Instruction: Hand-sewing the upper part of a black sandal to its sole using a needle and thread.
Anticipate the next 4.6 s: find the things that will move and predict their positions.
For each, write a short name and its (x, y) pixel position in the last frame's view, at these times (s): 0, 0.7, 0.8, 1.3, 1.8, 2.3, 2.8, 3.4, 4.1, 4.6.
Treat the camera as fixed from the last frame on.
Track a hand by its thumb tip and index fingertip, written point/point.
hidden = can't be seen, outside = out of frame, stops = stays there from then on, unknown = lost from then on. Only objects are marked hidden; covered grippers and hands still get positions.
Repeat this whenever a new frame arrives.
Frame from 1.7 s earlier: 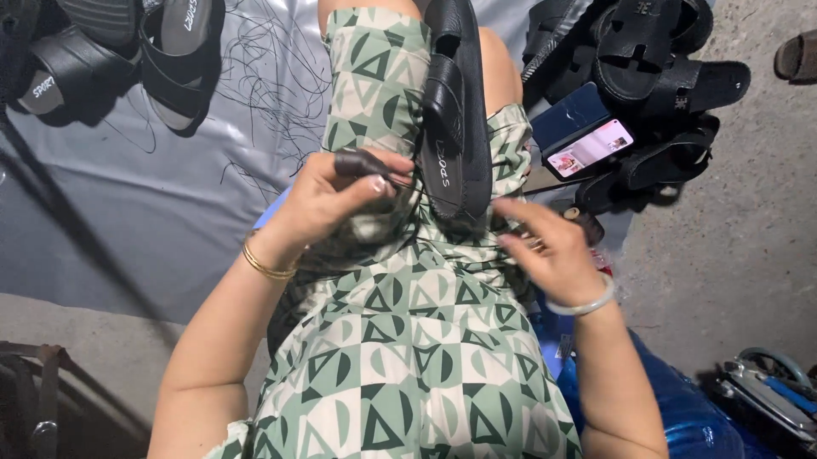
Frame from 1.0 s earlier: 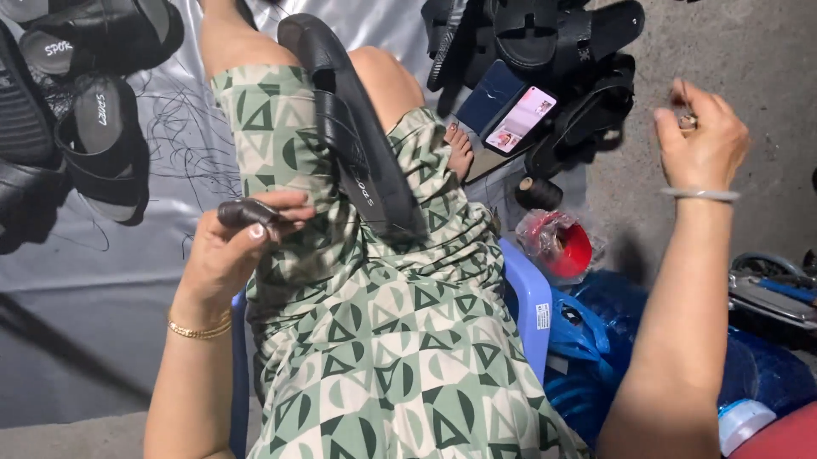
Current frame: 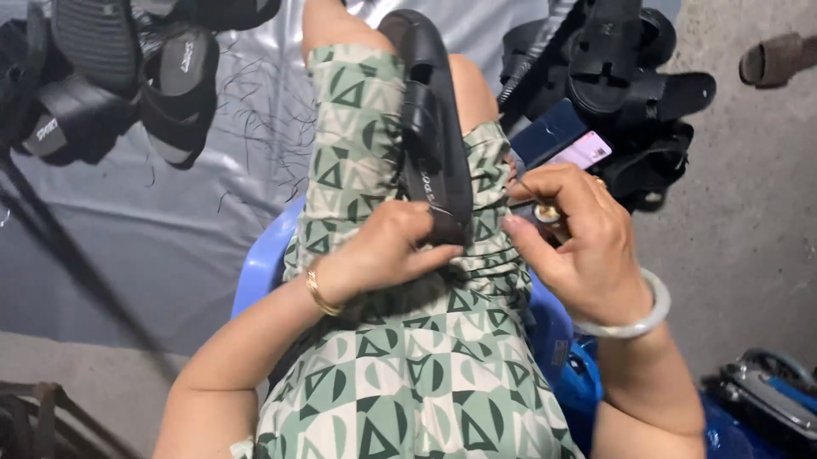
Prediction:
wooden-handled sewing awl: (546, 212) (514, 234) (514, 233) (505, 229) (510, 228) (499, 235) (559, 252) (463, 225) (474, 226) (463, 228)
black sewing thread: (495, 209) (438, 161) hidden hidden hidden hidden hidden (427, 212) (490, 200) (494, 198)
left hand: (450, 243)/(418, 243) (438, 245)/(399, 220) (450, 247)/(405, 218) (451, 234)/(434, 187) (449, 234)/(446, 186) (233, 165)/(211, 183) (415, 214)/(407, 216) (424, 222)/(425, 200) (390, 200)/(401, 228) (420, 233)/(406, 236)
right hand: (511, 214)/(517, 199) (508, 247)/(472, 214) (515, 245)/(470, 214) (483, 245)/(469, 217) (495, 243)/(472, 218) (461, 267)/(471, 218) (488, 228)/(463, 199) (474, 238)/(455, 207) (474, 230)/(452, 210) (469, 238)/(454, 212)

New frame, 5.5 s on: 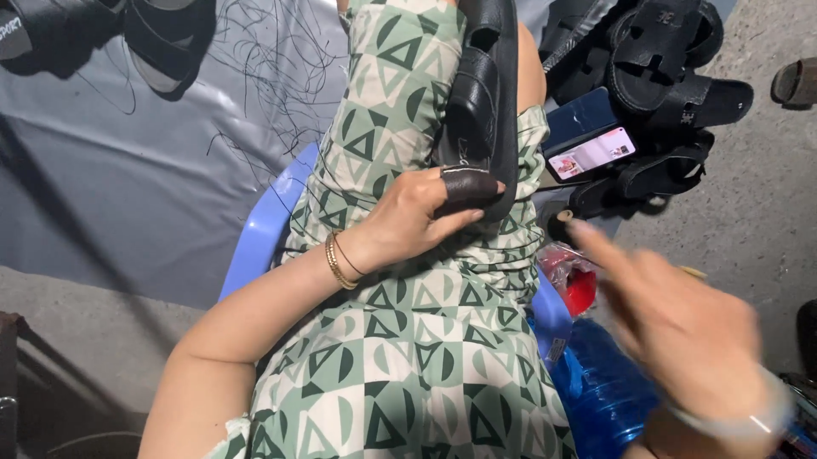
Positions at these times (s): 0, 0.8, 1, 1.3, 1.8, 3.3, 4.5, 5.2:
wooden-handled sewing awl: (689, 274) (548, 238) (551, 232) (516, 265) hidden (536, 230) (519, 224) (536, 219)
black sewing thread: (541, 191) (389, 142) (389, 142) (394, 159) hidden hidden (350, 159) (367, 162)
left hand: (480, 215)/(499, 184) (449, 225)/(414, 227) (456, 233)/(433, 241) (487, 275)/(486, 267) (394, 198)/(386, 191) (422, 189)/(396, 174) (470, 222)/(442, 191) (461, 233)/(478, 173)
right hand: (599, 286)/(581, 228) (508, 224)/(512, 231) (524, 215)/(517, 218) (503, 262)/(476, 241) unknown

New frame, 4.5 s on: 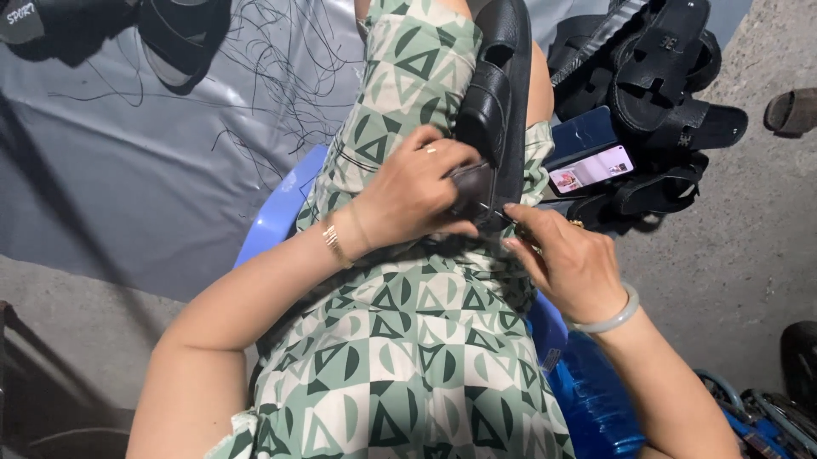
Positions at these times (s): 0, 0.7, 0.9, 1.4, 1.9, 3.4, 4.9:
wooden-handled sewing awl: (523, 232) (540, 228) (627, 240) (600, 278) (528, 292) (617, 208) (524, 223)
black sewing thread: (363, 161) (380, 164) (512, 219) (523, 252) (399, 125) (546, 206) (364, 163)
left hand: (476, 227)/(451, 196) (468, 238)/(487, 180) (488, 221)/(506, 186) (411, 113)/(394, 111) (493, 290)/(499, 284) (466, 217)/(461, 202) (476, 227)/(453, 191)
right hand: (512, 242)/(511, 211) (535, 245)/(512, 208) (564, 264)/(538, 207) (566, 274)/(559, 274) (513, 233)/(491, 224) (581, 212)/(589, 183) (517, 237)/(513, 207)

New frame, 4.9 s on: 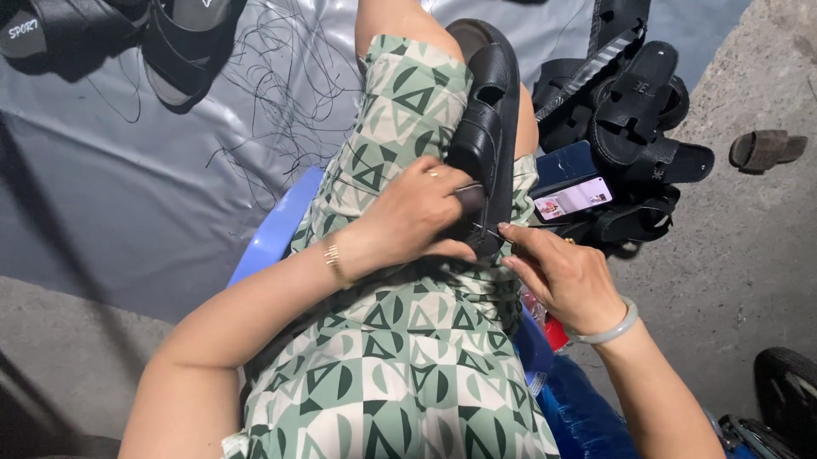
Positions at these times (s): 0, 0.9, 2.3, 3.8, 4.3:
black sandal: (483, 135) (491, 134) (487, 142) (478, 151) (506, 156)
wooden-handled sewing awl: (513, 247) (626, 255) hidden (505, 174) (518, 228)
black sewing thread: (363, 186) (518, 234) hidden hidden hidden
left hand: (469, 250)/(447, 215) (480, 237)/(481, 215) (400, 208)/(362, 199) (90, 71)/(69, 71) (440, 256)/(412, 260)
right hand: (506, 261)/(503, 232) (570, 284)/(541, 225) (779, 238)/(787, 231) (458, 184)/(510, 103) (479, 223)/(532, 167)

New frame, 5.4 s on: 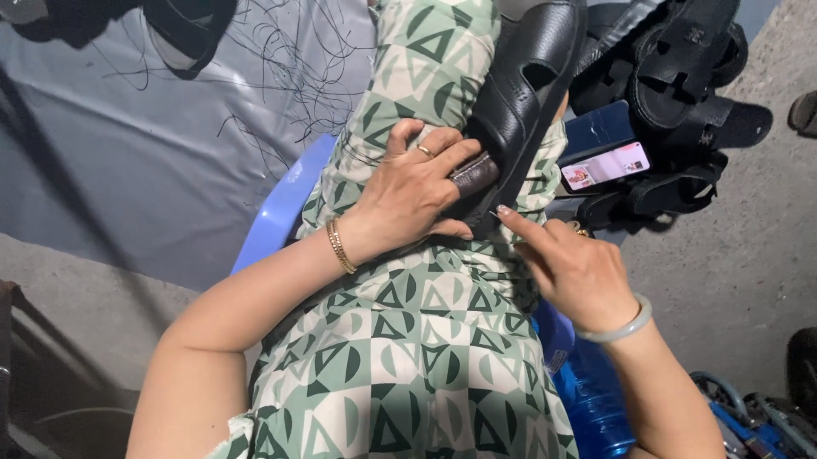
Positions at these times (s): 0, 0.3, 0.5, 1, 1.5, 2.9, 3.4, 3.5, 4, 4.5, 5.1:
wooden-handled sewing awl: (521, 232) (509, 227) (507, 229) (509, 224) (640, 254) (731, 254) (553, 238) (588, 230) (631, 243) (557, 228) (543, 228)
black sewing thread: (363, 156) (368, 154) (372, 154) (382, 152) (521, 214) hidden hidden (416, 139) (549, 209) (392, 161) (371, 155)
left hand: (465, 235)/(451, 188) (463, 233)/(447, 193) (465, 230)/(449, 193) (460, 208)/(459, 199) (477, 217)/(503, 175) (431, 201)/(406, 189) (375, 105)/(401, 119) (326, 31)/(340, 75) (512, 220)/(504, 185) (282, 103)/(252, 93) (466, 276)/(457, 230)
right hand: (521, 249)/(502, 217) (513, 239)/(501, 213) (503, 241)/(498, 211) (507, 236)/(494, 195) (566, 275)/(547, 222) (704, 231)/(738, 197) (529, 229)/(529, 216) (562, 219)/(558, 229) (587, 221)/(581, 229) (544, 240)/(512, 201) (569, 234)/(496, 191)

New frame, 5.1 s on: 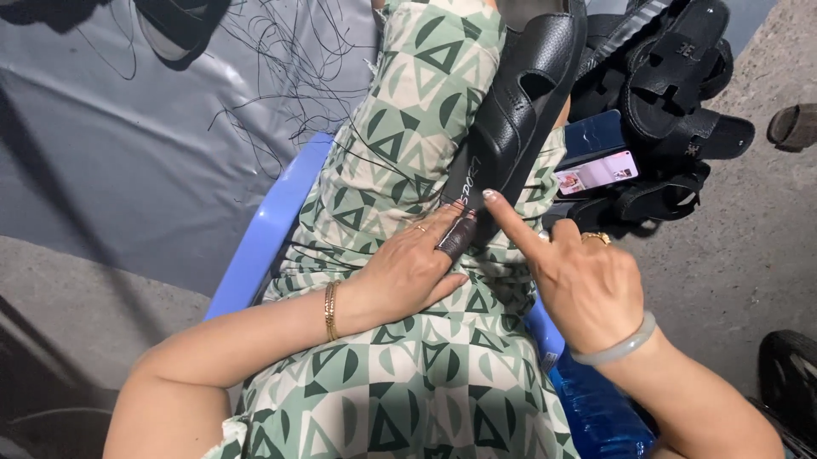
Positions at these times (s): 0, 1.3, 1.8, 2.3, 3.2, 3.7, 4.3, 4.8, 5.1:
black sandal: (516, 117) (534, 114) (529, 116) (521, 121) (525, 112) (523, 115) (528, 113) (537, 113) (537, 113)
wooden-handled sewing awl: (541, 236) (551, 237) (658, 266) (592, 262) (517, 246) (515, 248) (520, 246) (529, 263) (757, 238)
black sewing thread: (373, 158) (379, 171) (532, 218) (521, 255) (542, 207) (530, 203) (546, 202) (418, 159) (504, 228)
left hand: (464, 280)/(456, 235) (481, 243)/(495, 193) (495, 220)/(519, 189) (426, 173)/(409, 167) (496, 200)/(450, 207) (471, 216)/(439, 213) (484, 192)/(451, 210) (524, 257)/(516, 258) (435, 196)/(410, 195)
right hand: (565, 242)/(497, 199) (547, 245)/(512, 210) (583, 282)/(571, 226) (550, 266)/(560, 259) (527, 203)/(520, 209) (536, 203)/(525, 207) (546, 203)/(534, 209) (521, 250)/(504, 218) (725, 219)/(750, 200)

